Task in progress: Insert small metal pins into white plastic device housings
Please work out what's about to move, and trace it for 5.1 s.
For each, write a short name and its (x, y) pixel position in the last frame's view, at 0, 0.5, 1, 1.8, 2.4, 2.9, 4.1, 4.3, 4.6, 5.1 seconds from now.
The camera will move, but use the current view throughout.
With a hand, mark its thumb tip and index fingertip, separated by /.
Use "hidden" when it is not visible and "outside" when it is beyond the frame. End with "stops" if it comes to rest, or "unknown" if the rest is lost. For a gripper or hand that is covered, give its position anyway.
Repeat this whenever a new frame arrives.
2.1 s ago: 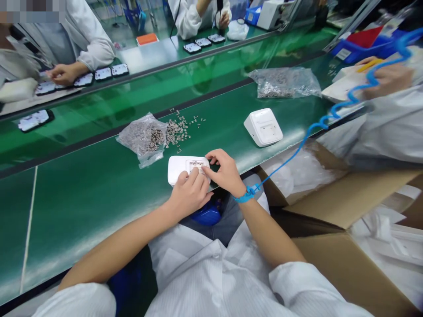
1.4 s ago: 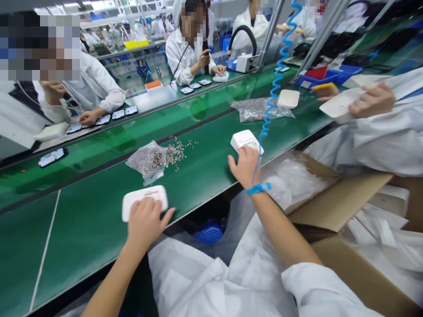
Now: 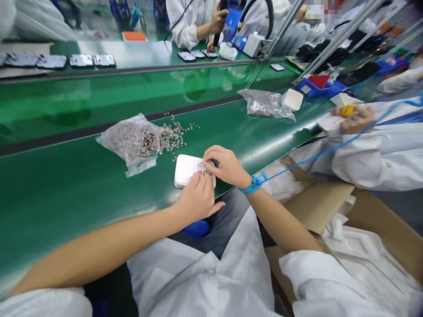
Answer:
left hand: (224, 203)/(211, 176) (223, 200)/(210, 177) (221, 197)/(211, 179) (221, 198)/(210, 178) (220, 200)/(208, 179) (220, 199)/(209, 178) (216, 195)/(207, 175) stops
right hand: (205, 161)/(205, 164) (200, 165)/(203, 165) (209, 172)/(200, 168) (209, 171)/(199, 167) (206, 172)/(197, 169) (208, 172)/(199, 168) (198, 128)/(196, 127) (198, 128)/(198, 131) (206, 139)/(205, 136) (210, 156)/(206, 159)

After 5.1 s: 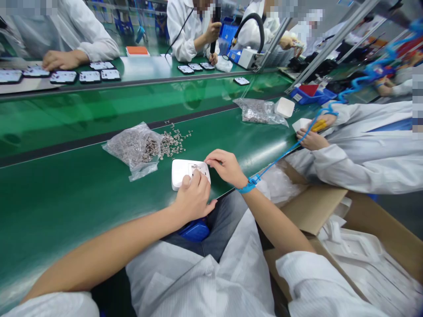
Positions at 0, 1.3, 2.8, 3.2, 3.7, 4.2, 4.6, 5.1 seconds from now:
right hand: (207, 160)/(204, 163) (198, 176)/(194, 180) (206, 172)/(205, 175) (203, 173)/(205, 173) (211, 178)/(203, 175) (212, 178)/(203, 175) (211, 179)/(203, 177) (218, 171)/(217, 165)

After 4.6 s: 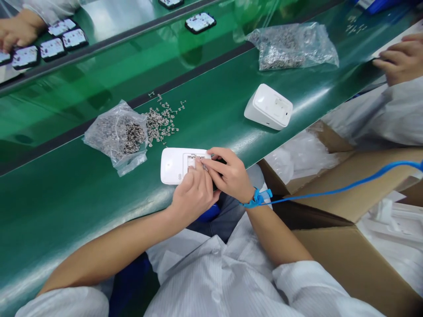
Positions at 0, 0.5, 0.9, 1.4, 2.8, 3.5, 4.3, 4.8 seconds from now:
white plastic device housing: (185, 166) (185, 171) (176, 185) (176, 185) (108, 209) outside outside hidden
white plastic device housing: (269, 107) (269, 107) (271, 107) (264, 107) (261, 117) (193, 174) (173, 167) (173, 161)
left hand: (218, 186)/(206, 163) (216, 189)/(203, 170) (202, 192)/(194, 187) (202, 190)/(195, 182) (158, 206)/(156, 204) (199, 202)/(199, 188) (193, 189)/(186, 175) unknown
right hand: (210, 166)/(199, 164) (217, 155)/(217, 146) (249, 122)/(256, 111) (256, 112)/(265, 106) (211, 139)/(216, 121) (195, 149)/(198, 154) (183, 129)/(178, 130) unknown

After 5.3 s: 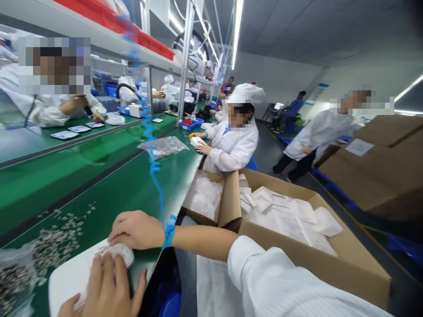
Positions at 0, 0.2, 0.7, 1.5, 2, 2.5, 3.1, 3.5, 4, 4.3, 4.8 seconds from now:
white plastic device housing: (89, 273) (107, 261) (112, 262) (115, 261) (113, 263) (117, 260) (115, 263) stops
left hand: (137, 282)/(133, 256) (140, 270)/(127, 250) (145, 278)/(136, 261) (144, 276)/(137, 259) (143, 276)/(135, 258) (144, 276)/(137, 259) (143, 277)/(135, 262) stops
right hand: (107, 242)/(109, 246) (111, 246)/(114, 244) (119, 244)/(117, 249) (115, 243)/(112, 247) (116, 250)/(113, 251) (121, 243)/(114, 247) (98, 208)/(92, 208) (103, 206)/(91, 204) (123, 233)/(118, 238) (127, 234)/(123, 235) (128, 232)/(128, 233)

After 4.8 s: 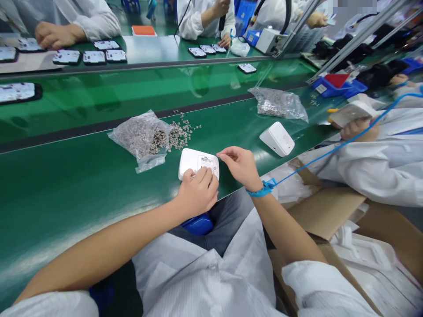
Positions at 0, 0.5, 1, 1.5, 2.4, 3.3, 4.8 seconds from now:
left hand: (214, 189)/(214, 178) (215, 189)/(214, 177) (214, 188)/(214, 178) (216, 189)/(215, 176) (216, 190)/(214, 176) (205, 168)/(206, 160) (210, 170)/(203, 168)
right hand: (220, 154)/(218, 156) (212, 160)/(212, 160) (211, 158)/(209, 159) (213, 160)/(214, 163) (208, 154)/(211, 160) (209, 156)/(209, 160) (210, 158)/(211, 160)

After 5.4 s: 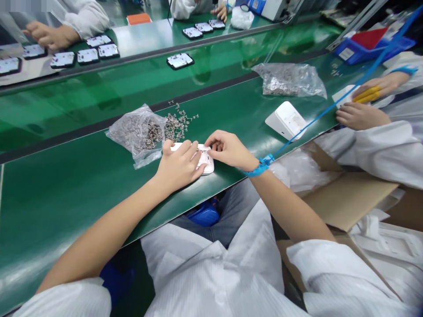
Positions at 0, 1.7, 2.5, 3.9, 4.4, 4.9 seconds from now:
white plastic device housing: (193, 158) (2, 223) (22, 207) hidden hidden hidden
white plastic device housing: (286, 121) (240, 140) (183, 174) stops
left hand: (204, 162)/(200, 160) (74, 186)/(78, 180) (212, 194)/(204, 182) (211, 193)/(210, 185) stops
right hand: (209, 152)/(207, 148) (234, 149)/(240, 143) (201, 153)/(199, 156) (196, 168)/(198, 172) (191, 169)/(197, 165) (193, 170)/(198, 162)

